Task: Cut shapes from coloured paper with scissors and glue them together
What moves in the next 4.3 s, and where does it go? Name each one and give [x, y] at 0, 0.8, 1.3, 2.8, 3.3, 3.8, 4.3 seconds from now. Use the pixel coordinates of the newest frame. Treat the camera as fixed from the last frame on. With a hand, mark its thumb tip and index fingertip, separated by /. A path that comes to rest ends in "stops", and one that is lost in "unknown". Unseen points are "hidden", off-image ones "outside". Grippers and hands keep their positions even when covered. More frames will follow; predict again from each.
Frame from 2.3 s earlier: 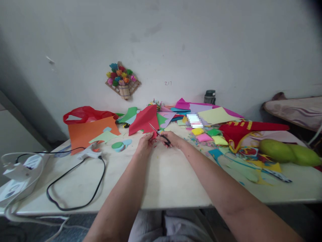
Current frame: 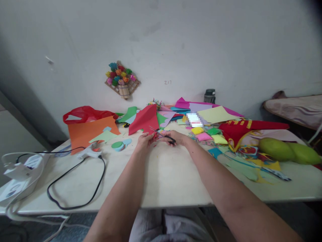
black-handled scissors: [163, 135] [163, 136] [163, 136] [166, 129] stops
left hand: [155, 134]/[155, 133] [155, 134]/[155, 133] [154, 134]/[155, 133] [156, 134]/[157, 136] [149, 127]/[156, 133] [158, 134]/[157, 136] [158, 134]/[155, 136]
right hand: [161, 140]/[162, 141] [160, 140]/[162, 141] [160, 140]/[162, 141] [161, 135]/[164, 132] [162, 131]/[164, 127] stops

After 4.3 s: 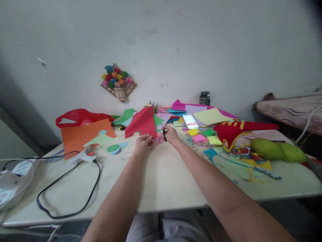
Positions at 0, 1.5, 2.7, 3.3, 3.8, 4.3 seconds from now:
black-handled scissors: [164, 132] [168, 140] [177, 138] [177, 138] [177, 138] [168, 137]
left hand: [154, 136]/[151, 139] [155, 137]/[154, 139] [156, 138]/[153, 140] [154, 136]/[153, 139] [148, 133]/[145, 136] [148, 133]/[145, 136]
right hand: [160, 134]/[160, 130] [159, 130]/[160, 135] [156, 135]/[159, 138] [156, 136]/[159, 139] [172, 131]/[170, 131] [169, 139]/[169, 133]

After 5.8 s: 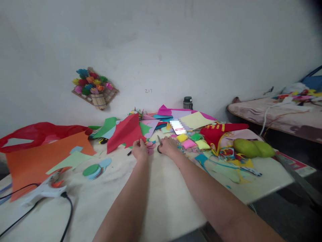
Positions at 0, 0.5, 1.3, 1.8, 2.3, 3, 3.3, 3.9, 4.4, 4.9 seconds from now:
small red paper piece: [144, 142] [146, 139] [156, 139] [156, 139] [159, 140] [152, 136] [150, 134] [152, 134] [151, 133] [149, 137]
yellow clay packet: [182, 138] [182, 138] [182, 138] [182, 138] [182, 138] [169, 134] [157, 139] [157, 140] [156, 139] [156, 137]
left hand: [141, 139]/[141, 141] [146, 137]/[146, 140] [157, 139]/[154, 140] [157, 139]/[152, 135] [160, 140]/[158, 135] unknown
right hand: [161, 146]/[161, 143] [169, 135]/[167, 131] [186, 134]/[191, 133] unknown

